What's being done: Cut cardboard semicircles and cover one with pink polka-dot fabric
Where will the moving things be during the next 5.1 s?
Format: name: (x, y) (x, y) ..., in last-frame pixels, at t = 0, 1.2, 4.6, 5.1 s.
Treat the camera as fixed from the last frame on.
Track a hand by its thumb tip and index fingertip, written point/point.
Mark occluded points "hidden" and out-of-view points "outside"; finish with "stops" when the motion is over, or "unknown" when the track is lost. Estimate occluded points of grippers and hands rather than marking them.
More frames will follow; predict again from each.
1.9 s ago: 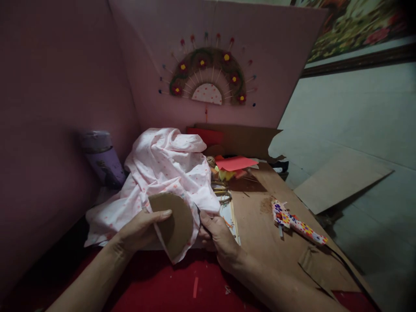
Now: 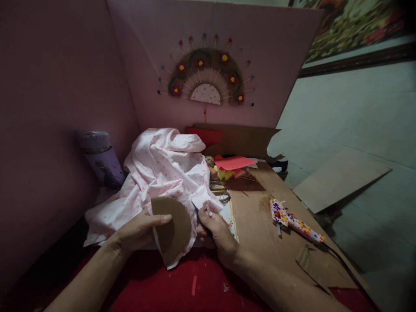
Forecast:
cardboard semicircle backed with pink fabric: (172, 229) (172, 232) (171, 241) (169, 242)
pink polka-dot fabric: (161, 178) (162, 178) (158, 181) (153, 181)
small black thread snips: (200, 218) hidden hidden (191, 209)
left hand: (171, 219)/(181, 214) (170, 223)/(182, 218) (173, 232)/(183, 226) (170, 233)/(179, 225)

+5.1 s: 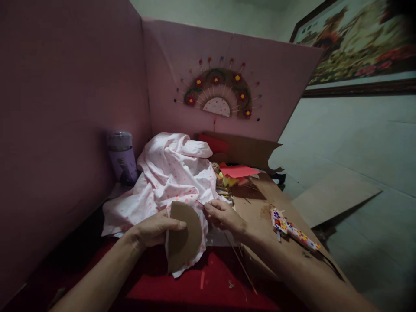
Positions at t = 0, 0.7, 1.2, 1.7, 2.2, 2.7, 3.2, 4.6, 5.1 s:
small black thread snips: (204, 208) (202, 204) (200, 204) (200, 203) (198, 202) stops
right hand: (203, 203)/(211, 214) (198, 201)/(208, 211) (197, 201)/(206, 210) (199, 200)/(209, 210) (195, 199)/(206, 208) (194, 198)/(205, 206) stops

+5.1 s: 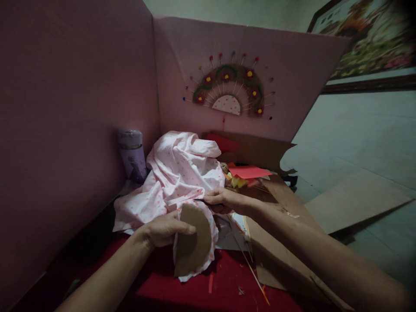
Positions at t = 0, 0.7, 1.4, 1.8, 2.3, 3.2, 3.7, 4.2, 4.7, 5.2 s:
cardboard semicircle backed with pink fabric: (194, 239) (194, 239) (194, 240) (194, 240) (195, 240) (195, 241) (195, 241) (195, 235) (207, 222) (207, 218)
small black thread snips: (205, 201) (201, 199) (201, 199) (200, 199) (199, 200) (197, 198) (194, 199) (207, 197) (229, 209) (238, 232)
left hand: (194, 234)/(202, 226) (194, 233)/(202, 227) (194, 234)/(203, 228) (195, 234)/(203, 228) (195, 234)/(203, 227) (196, 235)/(204, 228) (195, 235)/(203, 229) (195, 226)/(202, 219) (204, 210)/(210, 204) (203, 206)/(207, 196)
right hand: (202, 198)/(213, 205) (198, 196)/(209, 207) (197, 196)/(209, 204) (198, 198)/(210, 202) (199, 200)/(207, 206) (197, 198)/(206, 203) (195, 199)/(202, 204) (208, 200)/(215, 206) (223, 211)/(225, 223) (222, 244)/(228, 247)

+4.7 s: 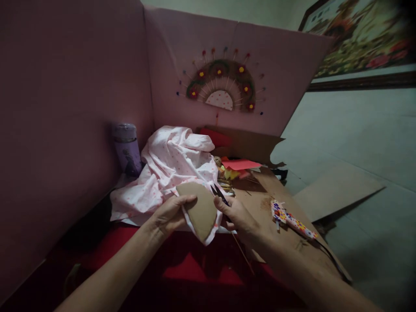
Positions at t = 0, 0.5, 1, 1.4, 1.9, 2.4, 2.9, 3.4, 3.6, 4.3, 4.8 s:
cardboard semicircle backed with pink fabric: (200, 209) (200, 205) (204, 215) (211, 220) (214, 221) (213, 222) (213, 223) (212, 223) (212, 226) (216, 246) (217, 249)
small black thread snips: (220, 195) (227, 215) (227, 211) (237, 214) (241, 218) (240, 219) (239, 219) (240, 221) (240, 224) (232, 203) (206, 201)
left hand: (197, 198)/(203, 193) (196, 194)/(200, 186) (200, 204)/(205, 196) (197, 210)/(199, 194) (189, 202)/(197, 194) (190, 203)/(198, 197) (191, 203)/(196, 199) (192, 206)/(194, 200) (195, 208)/(196, 201) (204, 218)/(205, 210) (204, 219)/(204, 211)
right hand: (213, 196)/(216, 208) (213, 224)/(219, 228) (212, 220)/(214, 216) (222, 225)/(222, 216) (224, 228)/(224, 217) (225, 228)/(224, 219) (224, 227)/(224, 220) (228, 228)/(227, 226) (227, 232)/(226, 230) (229, 201)/(229, 210) (205, 199)/(217, 204)

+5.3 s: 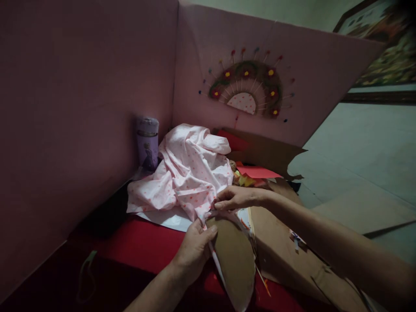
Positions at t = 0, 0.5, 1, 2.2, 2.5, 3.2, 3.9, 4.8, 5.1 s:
small black thread snips: (214, 208) (211, 209) (209, 212) (211, 215) (209, 216) (209, 216) (211, 212) (209, 216) (211, 217)
right hand: (215, 208)/(222, 215) (213, 209)/(220, 215) (213, 215)/(212, 217) stops

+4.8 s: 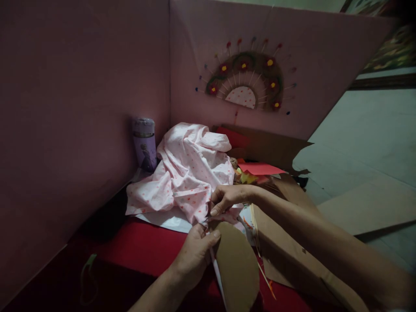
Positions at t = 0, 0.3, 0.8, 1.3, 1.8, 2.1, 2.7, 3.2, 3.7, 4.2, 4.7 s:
cardboard semicircle backed with pink fabric: (237, 264) (237, 265) (237, 264) (237, 265) (237, 265) (237, 265) (237, 265) (237, 265) (234, 261) (219, 217) (223, 207)
small black thread snips: (209, 216) (210, 218) (208, 217) (208, 219) (208, 220) (207, 220) (206, 219) (204, 215) (228, 187) (251, 186) (248, 196)
left hand: (224, 230)/(224, 219) (224, 231)/(225, 219) (224, 231)/(224, 221) (224, 232)/(224, 220) (225, 232)/(227, 223) (224, 232)/(227, 223) (224, 233)/(229, 224) (224, 231)/(227, 220) (221, 227)/(221, 218) (211, 197)/(211, 192) unknown
right hand: (215, 214)/(215, 217) (215, 216)/(213, 217) (213, 215)/(213, 216) (211, 219)/(212, 219) (207, 207)/(200, 206) (226, 216)/(214, 209) (225, 219)/(208, 207) (207, 219)/(209, 217) (227, 187)/(228, 192) (250, 183)/(249, 185) (244, 195)/(242, 191)

